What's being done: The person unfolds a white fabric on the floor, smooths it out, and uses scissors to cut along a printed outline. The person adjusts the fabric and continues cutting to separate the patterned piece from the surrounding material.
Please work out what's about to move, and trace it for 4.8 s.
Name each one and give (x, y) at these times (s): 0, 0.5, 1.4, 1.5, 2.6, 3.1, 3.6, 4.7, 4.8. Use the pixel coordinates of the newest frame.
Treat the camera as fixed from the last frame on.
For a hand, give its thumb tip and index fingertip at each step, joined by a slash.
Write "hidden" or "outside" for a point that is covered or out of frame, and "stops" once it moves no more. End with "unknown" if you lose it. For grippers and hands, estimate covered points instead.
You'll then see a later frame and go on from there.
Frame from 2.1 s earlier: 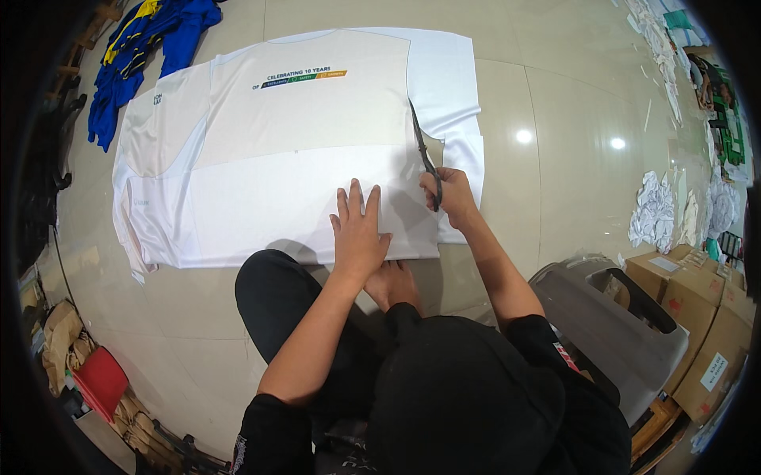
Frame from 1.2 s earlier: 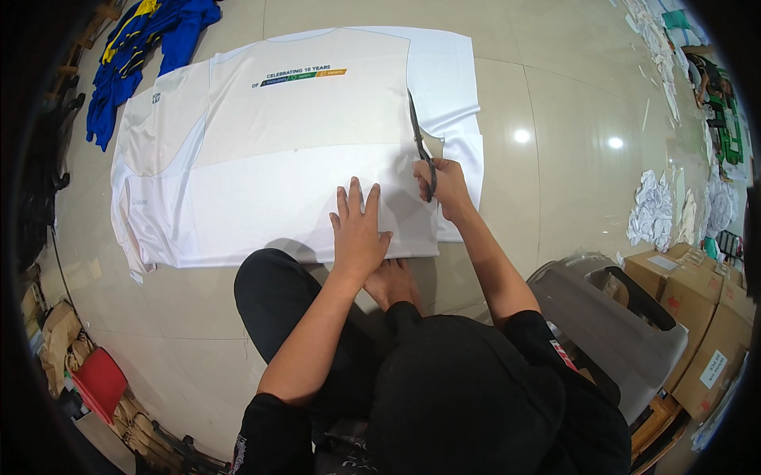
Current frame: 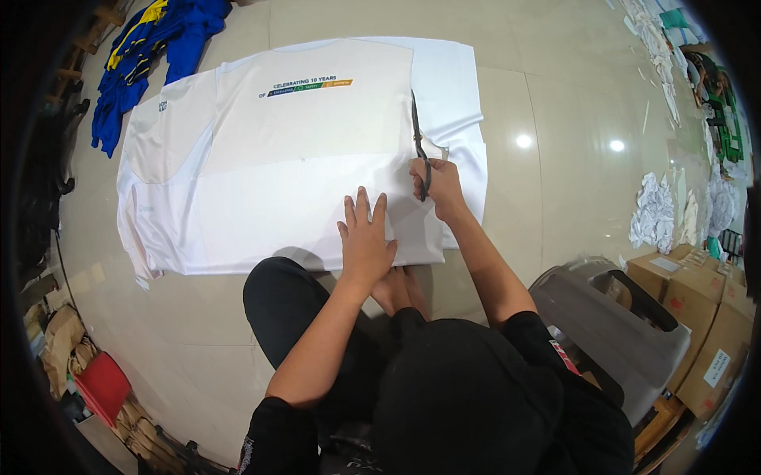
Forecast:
black tailor's scissors: (417, 138) (416, 136) (414, 125) (413, 125) (417, 124) (414, 109) (412, 106) (412, 101) (412, 98)
right hand: (412, 162)/(415, 174) (409, 160)/(412, 172) (406, 147)/(408, 160) (405, 147)/(407, 160) (409, 145)/(411, 159) (408, 129)/(409, 144) (404, 127)/(406, 140) (402, 120)/(404, 134) (402, 117)/(404, 131)

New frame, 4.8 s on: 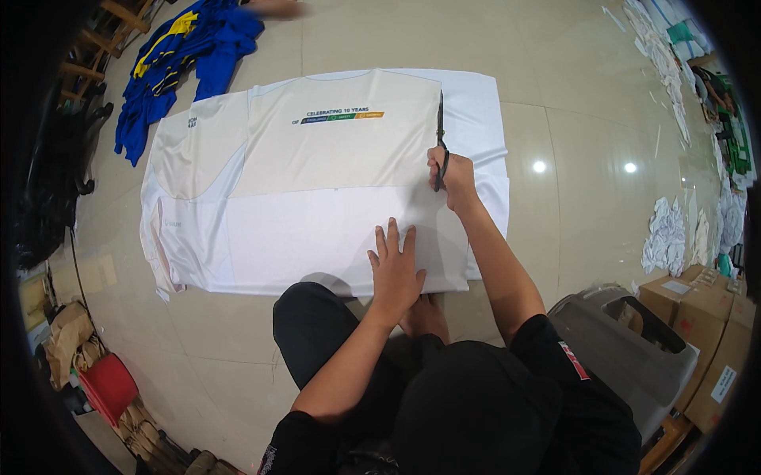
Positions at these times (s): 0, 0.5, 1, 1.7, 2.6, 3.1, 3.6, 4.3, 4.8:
black tailor's scissors: (440, 133) (439, 131) (440, 127) (439, 121) (439, 118) (442, 109) (442, 110) (478, 128) (595, 182)
white fabric offcut strip: (480, 146) (480, 146) (480, 146) (480, 146) (480, 146) (480, 146) (480, 146) (472, 146) (555, 198)
right hand: (430, 151)/(432, 165) (429, 151)/(431, 161) (429, 148)/(432, 159) (428, 139)/(432, 149) (429, 132)/(431, 144) (431, 123)/(435, 133) (431, 125)/(436, 134) (476, 160)/(491, 154) (586, 188)/(582, 197)

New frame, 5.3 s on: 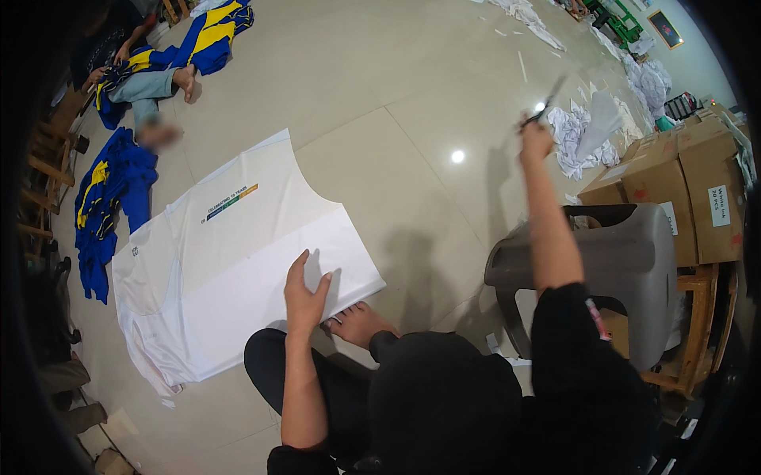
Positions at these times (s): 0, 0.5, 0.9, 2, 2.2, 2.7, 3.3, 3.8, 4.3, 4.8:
black tailor's scissors: (543, 109) (439, 275) (397, 261) (461, 181) (494, 142) (457, 6) (502, 72) (491, 118) (462, 124) (420, 125)
large white printed fabric: (240, 259) (218, 277) (209, 279) (227, 277) (247, 265) (217, 166) (245, 180) (274, 210) (285, 227) (284, 230)
left hand: (317, 279)/(294, 257) (235, 367)/(215, 368) (218, 360)/(210, 374) (187, 364)/(188, 359) (181, 354)/(182, 348) (70, 319)/(76, 316) (152, 331)/(160, 331) (232, 343)/(239, 351) (214, 342)/(202, 342) (214, 330)/(212, 331)
right hand: (520, 116)/(520, 128) (355, 320)/(358, 308) (335, 316)/(336, 305) (448, 198)/(446, 195) (479, 155)/(472, 149) (438, 10)/(435, 11) (485, 76)/(483, 76) (479, 137)/(482, 140) (466, 147)/(471, 138) (418, 145)/(432, 138)

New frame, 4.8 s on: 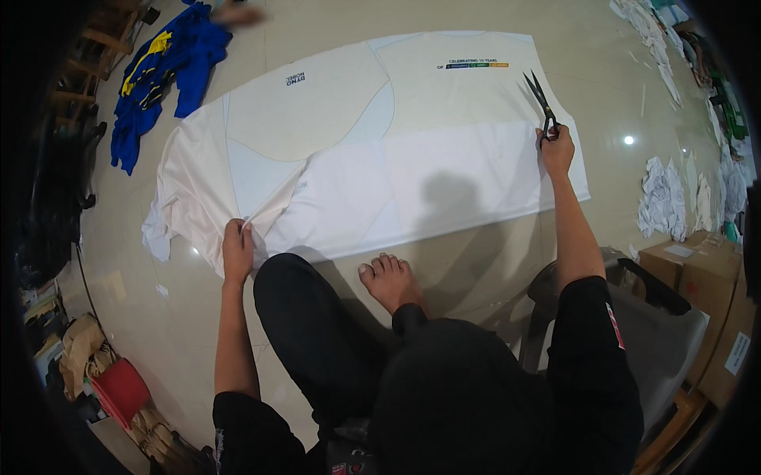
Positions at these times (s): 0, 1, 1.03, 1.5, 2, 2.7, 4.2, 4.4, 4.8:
black tailor's scissors: (547, 110) (549, 112) (549, 112) (546, 124) (494, 173) (483, 178) (438, 293) (430, 292) (419, 279)
left hand: (246, 225)/(243, 226) (251, 226)/(246, 226) (251, 226)/(247, 227) (262, 221)/(254, 210) (377, 251)/(376, 238) (348, 243)/(310, 191) (362, 226)/(323, 182) stops
right hand: (537, 129)/(552, 130) (539, 130)/(554, 131) (540, 131)/(555, 131) (533, 140)/(550, 139) (485, 192)/(507, 185) (474, 198)/(499, 189) (432, 318)/(437, 325) (425, 315)/(428, 322) (414, 301)/(417, 310)

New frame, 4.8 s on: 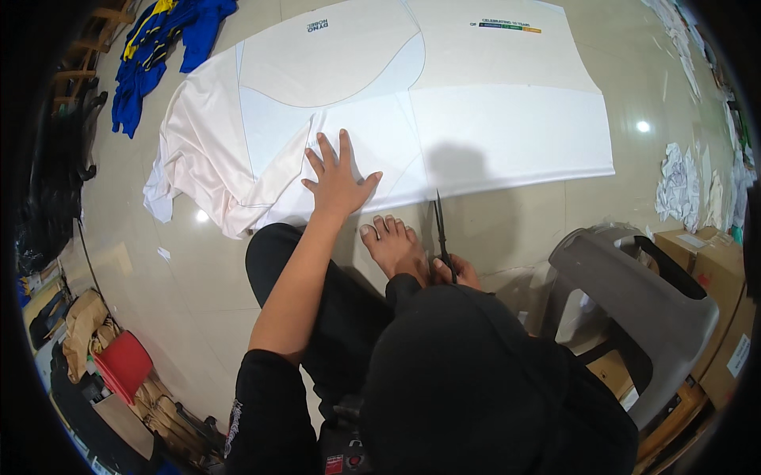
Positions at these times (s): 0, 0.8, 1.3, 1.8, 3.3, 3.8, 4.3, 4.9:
black tailor's scissors: (441, 237) (437, 228) (438, 230) (439, 233) (436, 214) (436, 214) (436, 215) (434, 200)
right hand: (436, 261)/(436, 271) (429, 250)/(433, 263) (430, 253)/(434, 266) (433, 259)/(439, 269) (429, 241)/(435, 251) (430, 242)/(435, 251) (431, 246)/(437, 255) (428, 229)/(436, 238)

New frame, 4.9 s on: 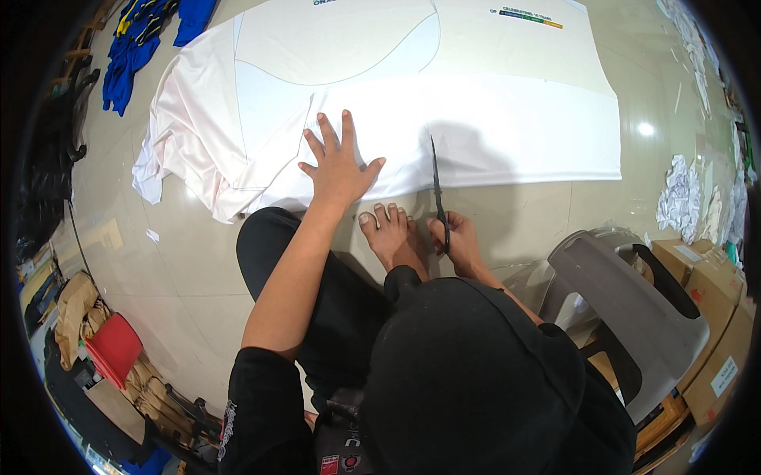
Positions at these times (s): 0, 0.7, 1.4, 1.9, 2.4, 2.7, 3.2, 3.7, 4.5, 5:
black tailor's scissors: (438, 190) (437, 189) (437, 186) (435, 172) (435, 173) (435, 172) (433, 155) (433, 156) (433, 143) (432, 140)
right hand: (429, 221)/(436, 230) (430, 220)/(437, 230) (429, 216)/(437, 226) (426, 202)/(435, 212) (427, 203)/(434, 214) (426, 202)/(434, 213) (425, 185)/(431, 195) (426, 186)/(431, 196) (424, 172)/(431, 185) (424, 171)/(429, 182)

